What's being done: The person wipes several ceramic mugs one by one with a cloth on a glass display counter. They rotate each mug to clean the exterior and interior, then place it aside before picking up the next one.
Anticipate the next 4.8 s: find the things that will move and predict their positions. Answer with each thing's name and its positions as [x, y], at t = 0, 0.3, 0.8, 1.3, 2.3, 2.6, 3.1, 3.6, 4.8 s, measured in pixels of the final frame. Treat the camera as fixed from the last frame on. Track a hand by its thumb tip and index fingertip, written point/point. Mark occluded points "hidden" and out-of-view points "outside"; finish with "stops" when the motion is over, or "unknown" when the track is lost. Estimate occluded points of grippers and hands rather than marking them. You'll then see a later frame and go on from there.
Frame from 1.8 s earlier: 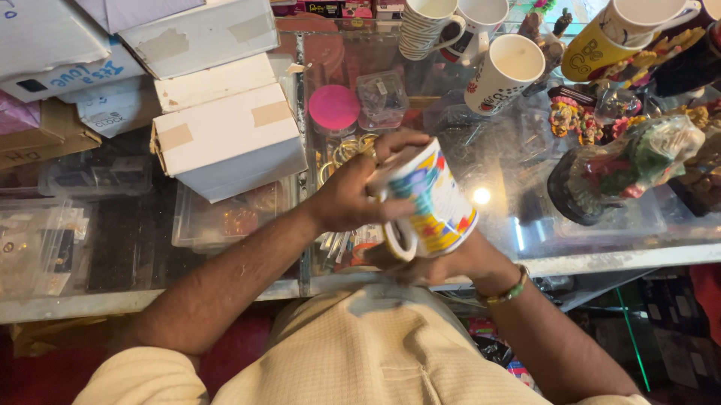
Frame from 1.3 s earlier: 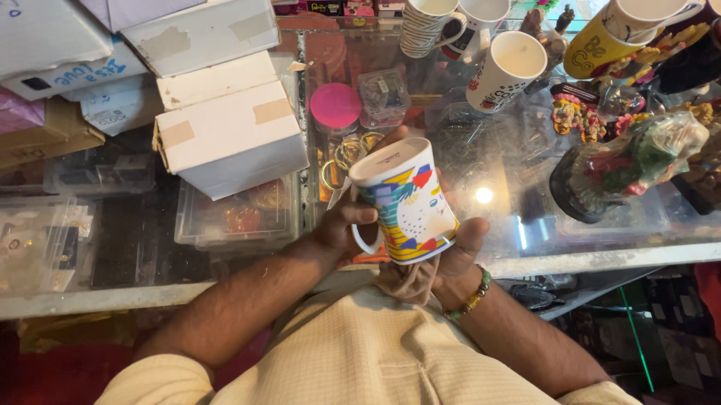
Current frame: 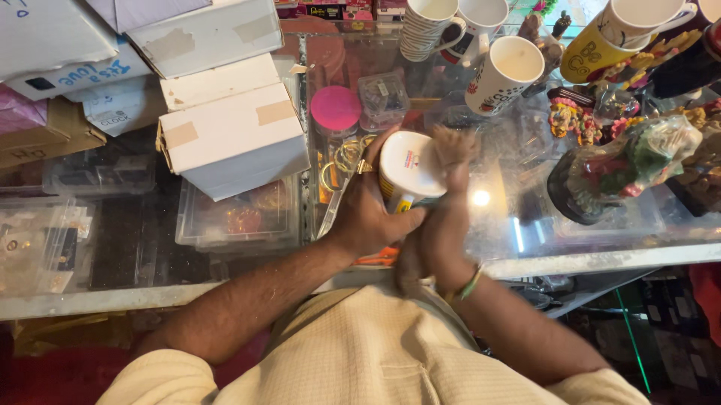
colorful patterned mug: [410, 172] [414, 152] [415, 172] [420, 157] [403, 187] [407, 168] [387, 193] [393, 193] [402, 180]
brown wiping cloth: [448, 163] [409, 186] [423, 209] [400, 261] [393, 162] [394, 189] [386, 164] [485, 166] [458, 154]
left hand: [426, 212]/[394, 131] [428, 207]/[401, 126] [414, 216]/[404, 130] [412, 206]/[401, 108] [424, 208]/[415, 132] [412, 216]/[401, 147] [408, 218]/[409, 172] [382, 179]/[390, 128] [414, 181]/[380, 132]
right hand: [452, 158]/[440, 130] [423, 195]/[425, 169] [436, 183]/[435, 164] [409, 218]/[408, 206] [424, 168]/[422, 145] [421, 200]/[413, 182] [420, 186]/[413, 165] [444, 199]/[463, 158] [428, 176]/[425, 154]

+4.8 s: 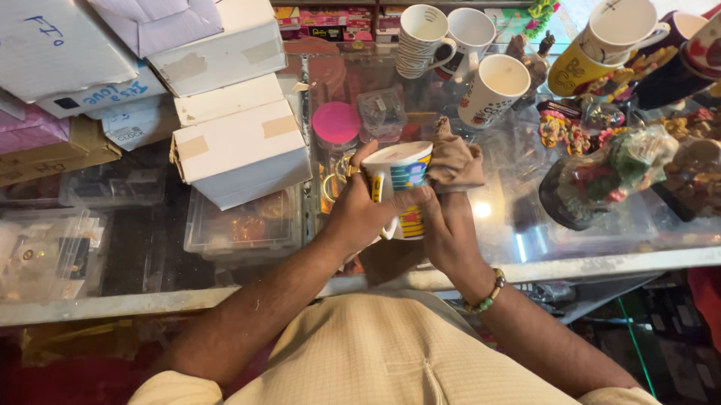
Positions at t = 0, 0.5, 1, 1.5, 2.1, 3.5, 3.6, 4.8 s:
colorful patterned mug: [400, 189] [394, 173] [393, 189] [368, 161] [377, 155] [376, 166] [368, 156] [368, 148]
brown wiping cloth: [453, 164] [446, 165] [413, 126] [410, 172] [468, 122] [443, 183] [427, 201] [440, 184]
left hand: [411, 190]/[378, 144] [386, 177]/[357, 132] [381, 173]/[382, 166] [341, 139]/[363, 136] [348, 143]/[374, 141] [334, 140]/[376, 137] [330, 137]/[374, 134] [333, 129]/[366, 127]
right hand: [424, 185]/[422, 164] [407, 190]/[411, 160] [432, 153]/[408, 151] [425, 185]/[412, 172] [460, 179]/[457, 150] [439, 208]/[431, 191] [455, 206]/[440, 182] [434, 208]/[431, 180]

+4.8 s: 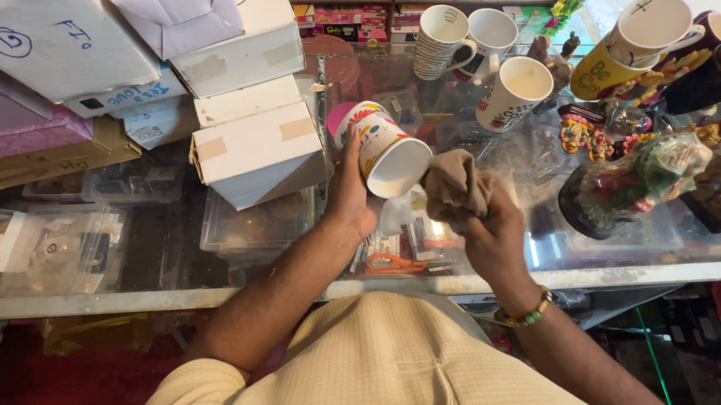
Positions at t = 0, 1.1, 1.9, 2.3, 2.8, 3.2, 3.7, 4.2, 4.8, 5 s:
colorful patterned mug: [383, 150] [376, 151] [419, 145] [407, 191] [404, 190] [385, 186] [389, 166] [392, 179] [341, 114] [341, 115]
brown wiping cloth: [455, 188] [463, 143] [457, 178] [421, 125] [422, 109] [434, 165] [428, 152] [437, 181] [385, 106] [383, 110]
left hand: [348, 131]/[381, 128] [374, 165]/[379, 138] [414, 175]/[426, 135] [384, 181]/[411, 156] [418, 186]/[416, 160] [381, 168]/[377, 157] [360, 138]/[398, 141] [361, 154]/[402, 162] [351, 150]/[378, 151] [355, 152]/[376, 152]
right hand: [449, 212]/[446, 183] [459, 198]/[453, 160] [454, 208]/[464, 154] [453, 171]/[441, 141] [452, 140]/[445, 110] [451, 210]/[453, 181] [438, 180]/[434, 136] [434, 187]/[427, 159] [368, 118]/[374, 102] [367, 121]/[372, 104]

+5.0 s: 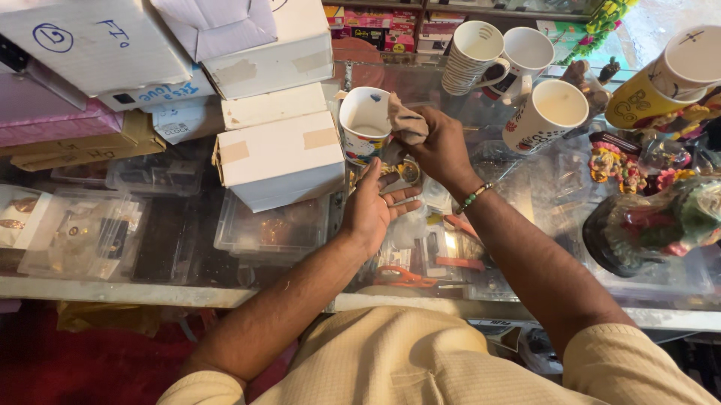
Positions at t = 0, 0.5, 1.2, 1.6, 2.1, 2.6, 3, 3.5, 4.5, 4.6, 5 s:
brown wiping cloth: [407, 121] [460, 59] [511, 231] [429, 209] hidden hidden hidden hidden hidden hidden hidden
white mug with gold stripes: [472, 57] [472, 47] [442, 189] [425, 212] [422, 222] [452, 205] [445, 203] [448, 195] [453, 197] [454, 196] [446, 202]
left hand: [374, 161]/[395, 162] [412, 186]/[425, 182] [441, 237]/[426, 173] [420, 260]/[416, 191] [406, 193]/[404, 179] [415, 188]/[412, 142] [430, 169]/[426, 148] [445, 158]/[433, 141] [440, 187]/[443, 140] [454, 170]/[440, 139] [422, 185]/[443, 149]
right hand: [389, 131]/[396, 115] [455, 64]/[470, 17] [510, 222]/[502, 191] [471, 242]/[467, 215] [431, 253]/[404, 230] [425, 226]/[419, 195] [433, 214]/[425, 187] [447, 205]/[441, 176] [459, 203]/[441, 174] [450, 204]/[440, 171] [475, 196]/[440, 175]

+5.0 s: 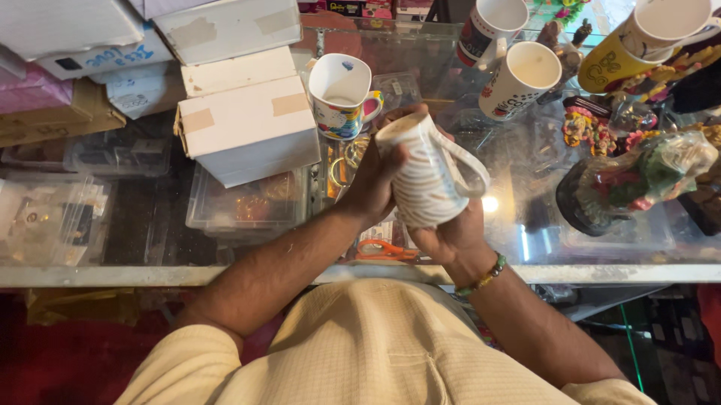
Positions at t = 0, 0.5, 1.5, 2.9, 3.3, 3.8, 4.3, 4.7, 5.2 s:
brown wiping cloth: hidden [414, 211] [427, 210] [430, 144] [422, 187] [453, 127] [413, 139] [426, 158] [429, 157]
white mug with gold stripes: [424, 169] [409, 160] [418, 148] [416, 132] [400, 124] [410, 158] [409, 196] [416, 202] [402, 205]
left hand: [399, 153]/[420, 118] [405, 148]/[407, 134] [398, 121]/[414, 112] [399, 117]/[425, 123] [379, 118]/[382, 95] [410, 143]/[410, 124] [413, 169]/[402, 129] [415, 179]/[406, 134] [389, 178]/[385, 156]
right hand: [453, 165]/[418, 145] [406, 179]/[392, 173] [416, 221]/[409, 195] [432, 193]/[432, 179] [437, 178]/[418, 148] [469, 169]/[476, 117] [440, 186]/[436, 166] [462, 156]/[442, 140] [444, 207]/[437, 178]

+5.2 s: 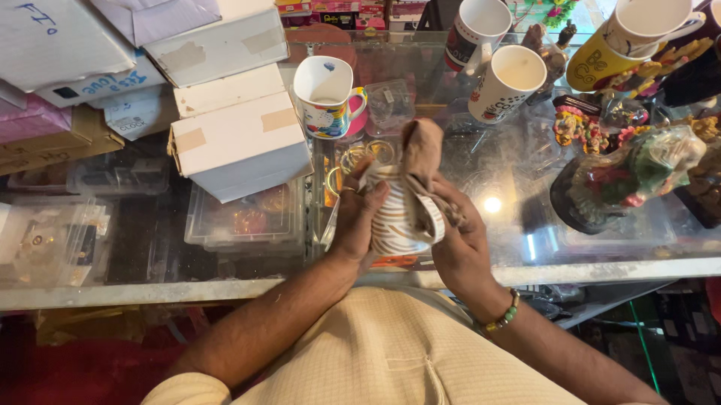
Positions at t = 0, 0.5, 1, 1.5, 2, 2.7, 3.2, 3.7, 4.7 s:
brown wiping cloth: [422, 163] [400, 140] [397, 144] [387, 147] [401, 192] [421, 165] [421, 197] [431, 133] [427, 205]
white mug with gold stripes: [399, 211] [409, 205] [414, 211] [401, 204] [381, 211] [390, 194] [381, 197] [395, 188] [402, 181]
left hand: [384, 185]/[379, 164] [400, 216]/[408, 179] [398, 226]/[410, 197] [379, 206]/[402, 189] [374, 206]/[390, 190] [409, 246]/[418, 210] [374, 187]/[374, 167] [394, 208]/[388, 166] [387, 190]/[396, 174]
right hand: [439, 212]/[431, 183] [433, 165]/[423, 148] [430, 162]/[419, 144] [418, 167]/[405, 147] [412, 179]/[400, 144] [430, 192]/[421, 165] [424, 224]/[422, 187] [424, 169]/[422, 139] [427, 178]/[414, 139]

